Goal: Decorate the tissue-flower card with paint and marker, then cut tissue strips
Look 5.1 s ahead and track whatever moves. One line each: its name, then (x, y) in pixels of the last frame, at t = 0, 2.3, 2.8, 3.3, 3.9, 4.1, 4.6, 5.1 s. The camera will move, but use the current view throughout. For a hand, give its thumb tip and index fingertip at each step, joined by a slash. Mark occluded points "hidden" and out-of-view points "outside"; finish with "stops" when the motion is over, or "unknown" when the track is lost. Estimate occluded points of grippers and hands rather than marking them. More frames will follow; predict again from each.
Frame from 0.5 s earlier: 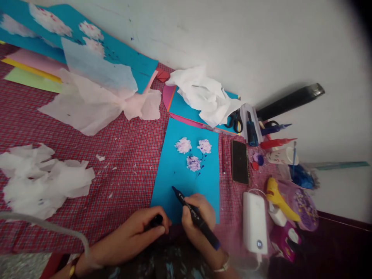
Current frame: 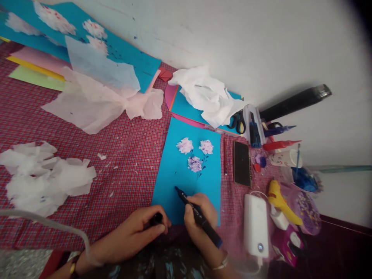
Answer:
thick black marker with blue end: (198, 216) outside (265, 198) (238, 181) stops
black marker cap: (156, 219) (172, 268) hidden hidden hidden hidden hidden hidden
left hand: (145, 222)/(144, 229) (163, 229)/(176, 206) (141, 140)/(138, 135) (144, 143)/(141, 138) (146, 145)/(145, 142) (146, 145)/(147, 144) stops
right hand: (166, 201)/(164, 199) outside (218, 159)/(212, 148) (225, 158)/(229, 154) (224, 166)/(227, 161) (224, 166)/(228, 162) unknown

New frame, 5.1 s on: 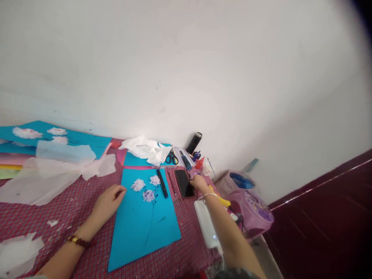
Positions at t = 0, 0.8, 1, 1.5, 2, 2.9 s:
thin black patterned brush pen: hidden (193, 168) (193, 168) (185, 166) (170, 163) (158, 191)
left hand: (102, 189)/(103, 190) (103, 189)/(104, 191) (103, 189)/(104, 192) (102, 190)/(104, 194) (111, 192)/(113, 188) (121, 220)/(112, 231)
right hand: (167, 178)/(170, 174) (166, 172)/(169, 169) (167, 171)/(169, 167) (162, 172)/(163, 168) (144, 174)/(145, 172) (135, 191)/(135, 177)

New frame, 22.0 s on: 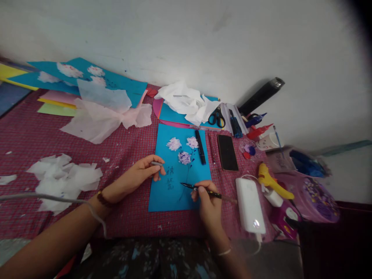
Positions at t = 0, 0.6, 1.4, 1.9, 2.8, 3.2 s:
thin black patterned brush pen: (208, 192) (197, 189) (194, 188) (188, 205) (242, 128) (230, 124)
clear pen cap: (156, 164) (165, 177) (170, 186) (164, 199) hidden hidden
left hand: (140, 163)/(141, 161) (142, 168)/(141, 181) (146, 181)/(140, 190) (146, 193)/(134, 200) (137, 162)/(142, 163) (135, 157)/(140, 158)
right hand: (177, 182)/(174, 184) (166, 182)/(163, 181) (161, 178)/(158, 181) (177, 194)/(172, 198) (219, 133)/(216, 136) (210, 128)/(214, 129)

